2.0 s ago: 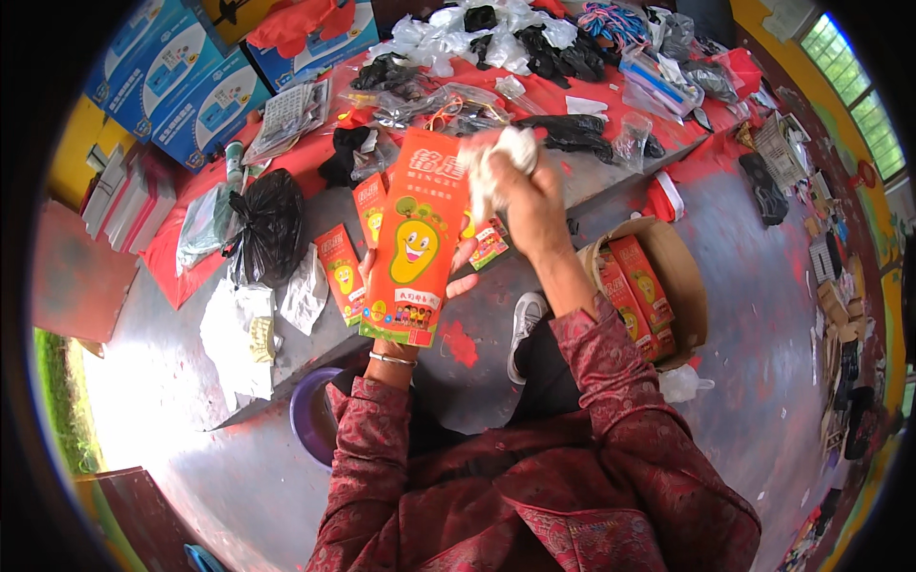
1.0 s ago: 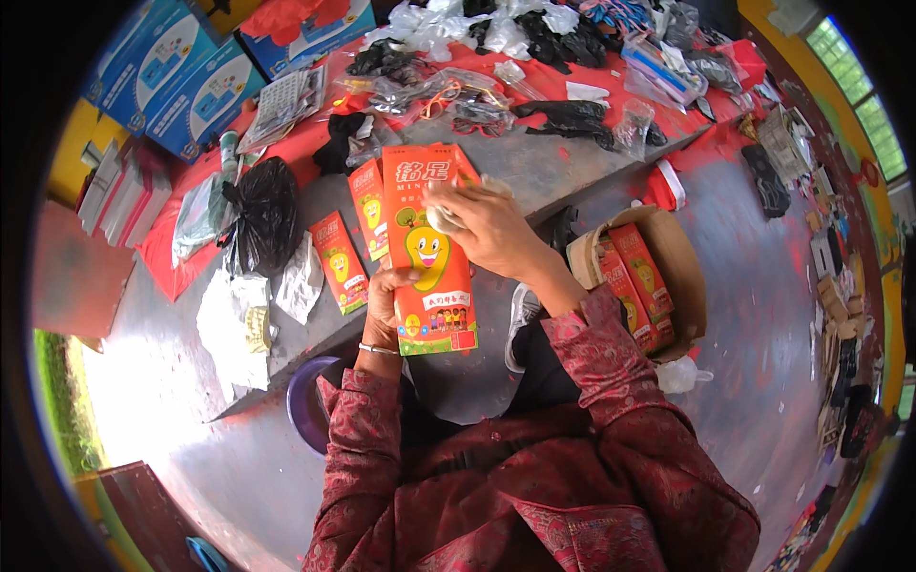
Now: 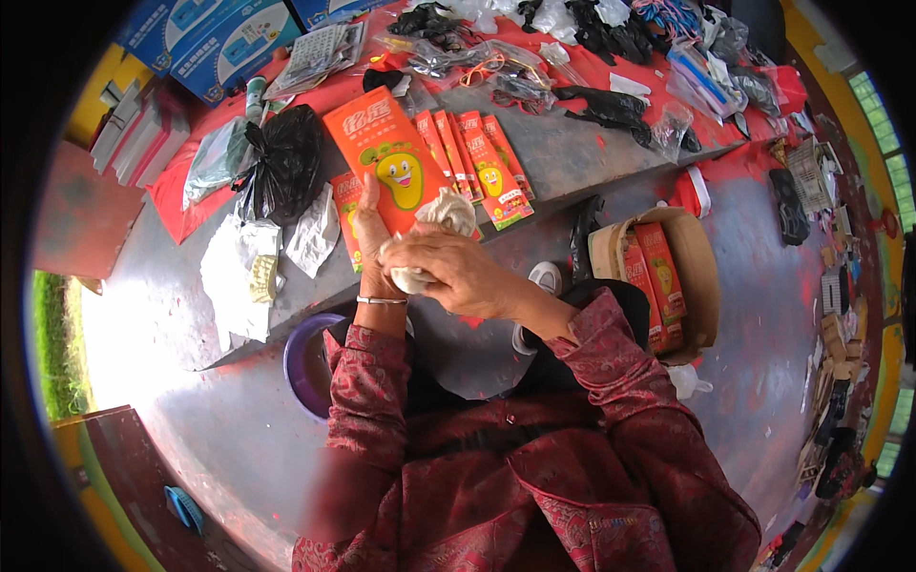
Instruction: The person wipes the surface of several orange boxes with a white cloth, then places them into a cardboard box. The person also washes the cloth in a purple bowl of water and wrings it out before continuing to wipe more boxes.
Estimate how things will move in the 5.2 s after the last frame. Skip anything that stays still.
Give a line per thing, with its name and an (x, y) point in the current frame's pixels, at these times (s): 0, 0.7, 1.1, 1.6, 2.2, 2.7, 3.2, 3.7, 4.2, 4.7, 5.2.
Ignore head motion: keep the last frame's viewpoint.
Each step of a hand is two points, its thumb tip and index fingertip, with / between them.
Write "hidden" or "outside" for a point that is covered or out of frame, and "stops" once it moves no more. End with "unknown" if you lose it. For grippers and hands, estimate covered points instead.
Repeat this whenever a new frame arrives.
white cloth: (434, 236) (507, 182) (492, 199) (527, 205) (662, 165) (700, 304) (675, 325) (676, 332) (642, 272) (570, 171) (467, 205)
orange box with cartoon foot: (396, 174) (446, 179) (453, 199) (454, 198) (660, 139) (679, 284) (667, 282) (660, 282) (661, 273) (662, 277) (663, 281)
left hand: (367, 171)/(404, 155) (411, 182)/(430, 163) (437, 195)/(444, 186) (439, 190)/(447, 183) (421, 194)/(435, 185) (442, 225)/(445, 220) (451, 237)/(451, 231) (460, 245)/(462, 239) (488, 250)/(491, 239) (493, 322)/(488, 312) (513, 326)/(519, 296)
right hand: (413, 280)/(391, 261) (474, 195)/(492, 197) (469, 218)/(466, 202) (511, 166)/(514, 177) (642, 158)/(646, 157) (689, 292)/(690, 289) (659, 296)/(682, 289) (653, 306)/(671, 295) (656, 316)/(681, 299) (546, 138)/(563, 157) (406, 199)/(433, 189)

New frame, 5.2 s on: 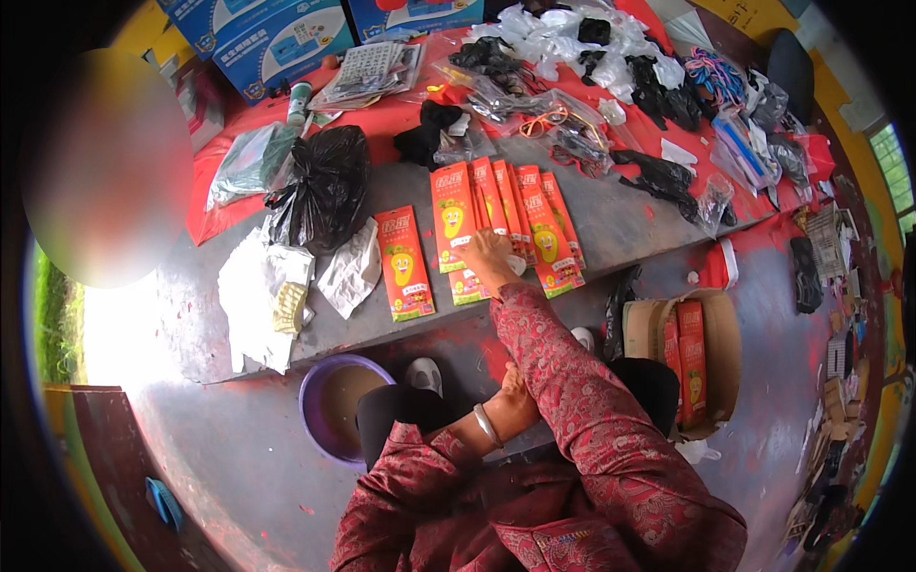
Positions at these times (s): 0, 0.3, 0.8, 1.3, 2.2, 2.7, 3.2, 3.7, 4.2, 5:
white cloth: (512, 266) (491, 272) (593, 252) (523, 373) (651, 211) (638, 212) (525, 312) (516, 318) (606, 256) (520, 332)
orange box with cartoon foot: (452, 216) (455, 223) (552, 177) (464, 288) (557, 339) (560, 350) (484, 274) (453, 263) (453, 264) (521, 299)
left hand: (556, 401)/(564, 370) (538, 391)/(540, 377) (523, 333)/(516, 326) (417, 260)/(465, 235) (535, 319)/(574, 310) (550, 354)/(576, 323) (422, 265)/(480, 244) (431, 251)/(445, 235) (418, 251)/(439, 228) (479, 273)/(521, 265)
right hand: (451, 252)/(479, 245) (473, 253)/(494, 246) (588, 216)/(589, 214) (504, 335)/(505, 333) (654, 198)/(677, 188) (641, 200)/(648, 193) (477, 368)/(459, 347) (512, 323)/(507, 305) (622, 234)/(599, 228) (516, 301)/(522, 250)

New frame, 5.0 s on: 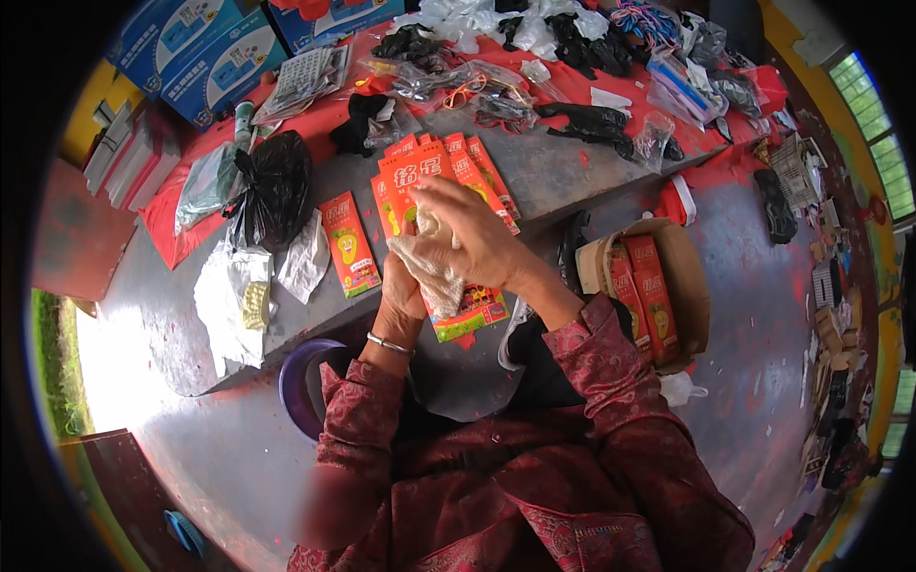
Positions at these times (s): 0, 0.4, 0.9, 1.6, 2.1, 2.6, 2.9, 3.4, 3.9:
white cloth: (432, 265) (478, 329) (475, 199) (517, 197) (547, 198) (434, 193) (443, 178) (448, 214) (685, 283)
orange box with cartoon foot: (441, 240) (394, 228) (446, 259) (464, 162) (385, 214) (456, 245) (382, 223) (408, 238) (678, 300)
left hand: (398, 222)/(435, 208) (354, 215)/(392, 195) (418, 245)/(449, 231) (379, 232)/(409, 194) (366, 221)/(368, 201) (451, 271)/(456, 240) (373, 222)/(367, 199) (378, 233)/(379, 197) (415, 246)/(434, 227)
right hand: (423, 235)/(423, 190) (462, 325)/(442, 320) (474, 188)/(464, 166) (532, 153)/(525, 149) (547, 175)/(548, 173) (435, 195)/(427, 164) (438, 180)/(451, 173) (445, 237)/(446, 221) (679, 291)/(680, 287)

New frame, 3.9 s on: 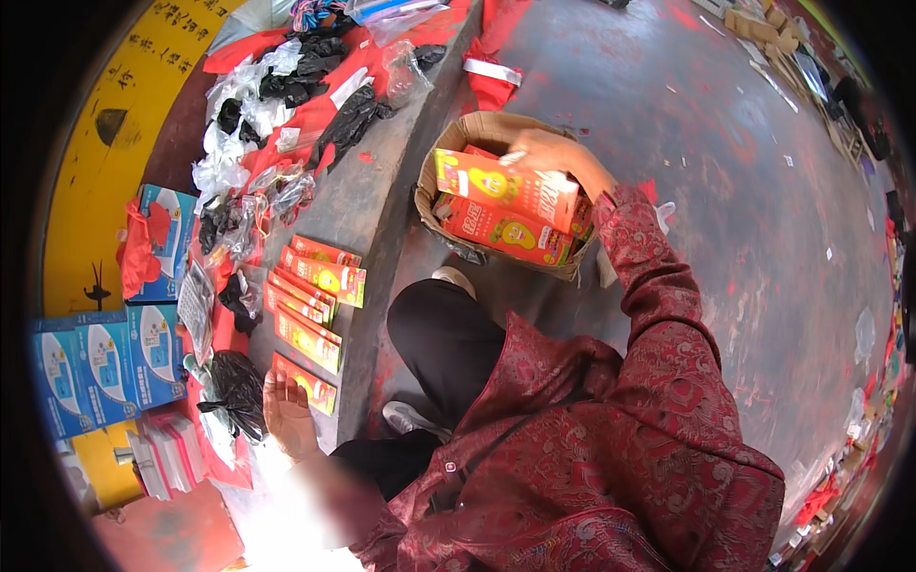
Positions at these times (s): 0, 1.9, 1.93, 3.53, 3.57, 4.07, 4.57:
white cloth: (512, 157) (549, 216) (549, 221) (356, 346) (358, 344) (308, 307) (339, 369)
orange box with cartoon foot: (507, 187) (494, 175) (495, 177) (485, 203) stops
orange box with cartoon foot: (308, 339) (308, 339) (308, 339) (319, 331) (320, 330) (249, 282) (269, 341)
left hand: (267, 397)/(271, 371) (329, 357)/(337, 347) (329, 355)/(338, 344) (415, 385)/(410, 369) (414, 385)/(410, 373) (300, 368)/(310, 368) (232, 388)/(242, 352)
right hand: (512, 172)/(516, 164) (526, 191)/(539, 174) (526, 192)/(539, 175) (333, 343)/(337, 331) (334, 341)/(338, 326) (271, 306)/(273, 308) (290, 370)/(311, 364)

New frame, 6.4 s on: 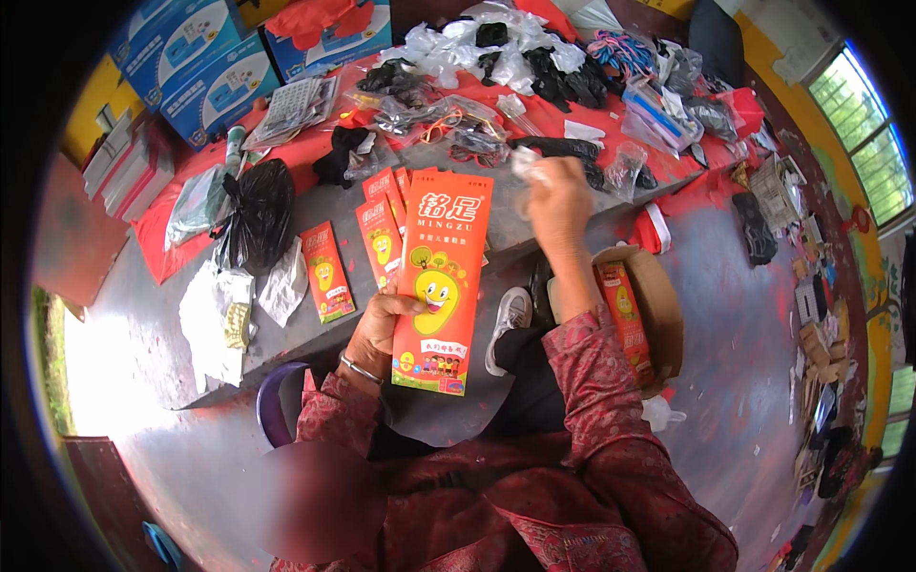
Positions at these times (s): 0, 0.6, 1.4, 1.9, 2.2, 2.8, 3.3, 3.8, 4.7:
white cloth: (527, 167) (408, 276) (401, 225) (416, 307) (431, 229) (409, 243) (439, 202) (492, 158) (441, 258)
orange box with cartoon foot: (441, 283) (428, 275) (432, 288) (343, 241) (350, 239) (390, 260) (414, 286) (416, 285) (427, 233)
left hand: (422, 311)/(446, 262) (407, 294)/(422, 251) (365, 250)/(425, 242) (308, 230)/(323, 218) (314, 231)/(328, 215) (336, 240)/(380, 224) (372, 263)/(428, 248) (406, 319)/(429, 263) (431, 300)/(415, 238)
right hand: (532, 181)/(532, 171) (420, 297)/(396, 256) (409, 241)/(408, 230) (433, 312)/(430, 304) (433, 263)/(435, 248) (427, 273)/(426, 259) (439, 211)/(446, 200) (488, 185)/(494, 180) (433, 212)/(437, 225)

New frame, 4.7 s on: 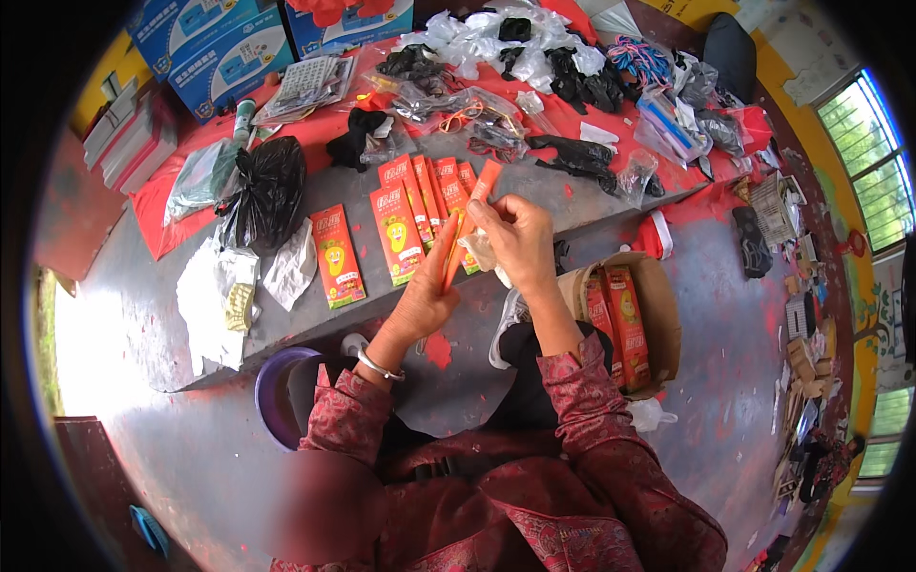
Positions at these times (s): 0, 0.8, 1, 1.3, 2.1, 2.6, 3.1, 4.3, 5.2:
white cloth: (484, 253) (470, 256) (490, 160) (428, 203) (470, 329) (455, 252) (502, 324) (465, 267) (633, 301)
orange box with cartoon foot: (469, 226) (450, 264) (472, 281) (452, 275) (391, 229) (377, 230) (459, 269) (493, 233) (571, 256)
left hand: (465, 292)/(453, 228) (428, 302)/(455, 257) (446, 316)/(477, 270) (428, 277)/(460, 268) (355, 217)/(388, 205) (337, 220)/(364, 202) (437, 249)/(461, 253) (453, 276)/(457, 252) (412, 242)/(464, 237)
right hand: (481, 206)/(482, 219) (496, 227)/(487, 222) (511, 174)/(503, 155) (446, 231)/(443, 222) (489, 322)/(482, 318) (480, 265)/(473, 256) (470, 290)/(473, 290) (453, 230)/(457, 227) (595, 272)/(603, 259)

